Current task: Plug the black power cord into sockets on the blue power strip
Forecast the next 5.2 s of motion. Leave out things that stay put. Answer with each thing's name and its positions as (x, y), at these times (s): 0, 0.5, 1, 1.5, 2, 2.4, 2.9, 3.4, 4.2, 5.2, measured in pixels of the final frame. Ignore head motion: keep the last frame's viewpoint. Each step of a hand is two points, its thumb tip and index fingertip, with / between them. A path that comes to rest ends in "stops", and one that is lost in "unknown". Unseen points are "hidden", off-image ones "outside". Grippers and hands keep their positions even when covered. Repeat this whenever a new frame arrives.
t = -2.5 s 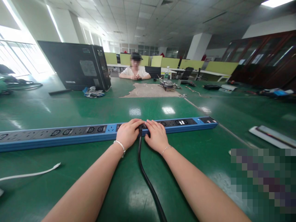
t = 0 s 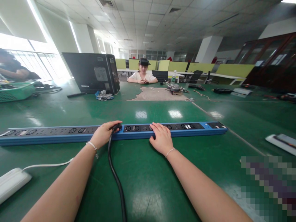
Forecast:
black power cord: (111, 166) (113, 168) (113, 167) (113, 165) (107, 162) (80, 165) (78, 169) (79, 169) (81, 172) (78, 169)
left hand: (119, 128)/(122, 123) (118, 130)/(122, 125) (119, 130)/(122, 125) (121, 130)/(122, 124) (108, 121)/(107, 114) (92, 124)/(93, 118) (93, 129)/(94, 123) (90, 132)/(92, 124) (93, 127)/(91, 121) (92, 130)/(92, 125)

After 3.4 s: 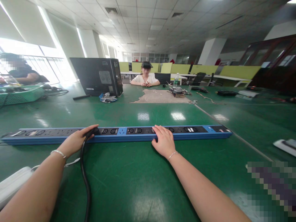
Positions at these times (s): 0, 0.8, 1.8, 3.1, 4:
black power cord: (83, 170) (85, 173) (82, 170) (84, 167) (108, 171)
left hand: (94, 133)/(96, 126) (97, 129)/(95, 123) (96, 131)/(96, 127) (91, 117)/(86, 114) (123, 126)/(121, 131)

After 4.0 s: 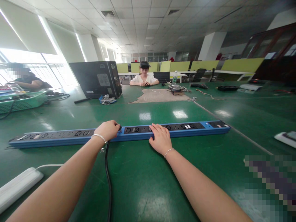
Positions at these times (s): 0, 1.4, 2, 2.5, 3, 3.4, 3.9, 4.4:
black power cord: (107, 169) (109, 171) (110, 170) (111, 167) (121, 169) (132, 168) (134, 167) (134, 167)
left hand: (120, 126)/(119, 131) (122, 127)/(118, 129) (122, 128)/(118, 129) (119, 123)/(114, 125) (136, 124)/(133, 125) (144, 124)/(141, 124) stops

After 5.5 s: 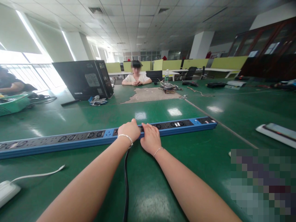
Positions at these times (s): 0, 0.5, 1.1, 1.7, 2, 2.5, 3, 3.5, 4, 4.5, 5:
black power cord: (126, 170) (126, 169) (125, 169) (128, 171) (128, 171) (129, 170) (130, 170) (142, 165) (183, 164) (178, 164) (174, 165)
left hand: (136, 126)/(134, 126) (137, 126)/(135, 126) (127, 133)/(127, 127) (130, 135)/(128, 128) stops
right hand: (145, 137)/(142, 124) (144, 137)/(142, 124) (141, 136)/(139, 123) (133, 131)/(132, 126) (133, 132)/(133, 126) (133, 130)/(134, 126) (133, 130)/(134, 126) (140, 121)/(142, 117) (171, 118)/(170, 118) (167, 121)/(166, 120) (165, 124)/(165, 121)

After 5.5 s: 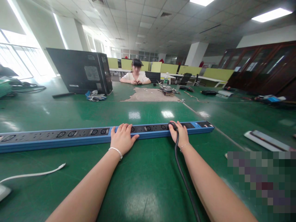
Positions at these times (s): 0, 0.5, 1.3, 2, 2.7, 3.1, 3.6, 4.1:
black power cord: (178, 166) (178, 165) (179, 164) (206, 165) (205, 166) stops
right hand: (170, 126)/(170, 122) (171, 126)/(171, 122) (171, 125)/(170, 123) (198, 121)/(195, 120) (194, 122)/(194, 121) (193, 122)/(193, 121) (191, 125)/(192, 122) (192, 125)/(192, 122)

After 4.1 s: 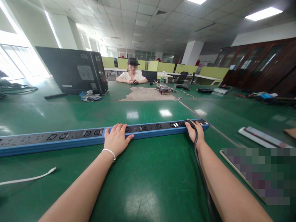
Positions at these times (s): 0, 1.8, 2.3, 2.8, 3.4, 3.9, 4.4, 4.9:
black power cord: (199, 164) hidden (206, 163) (205, 162) (203, 161) (199, 163) stops

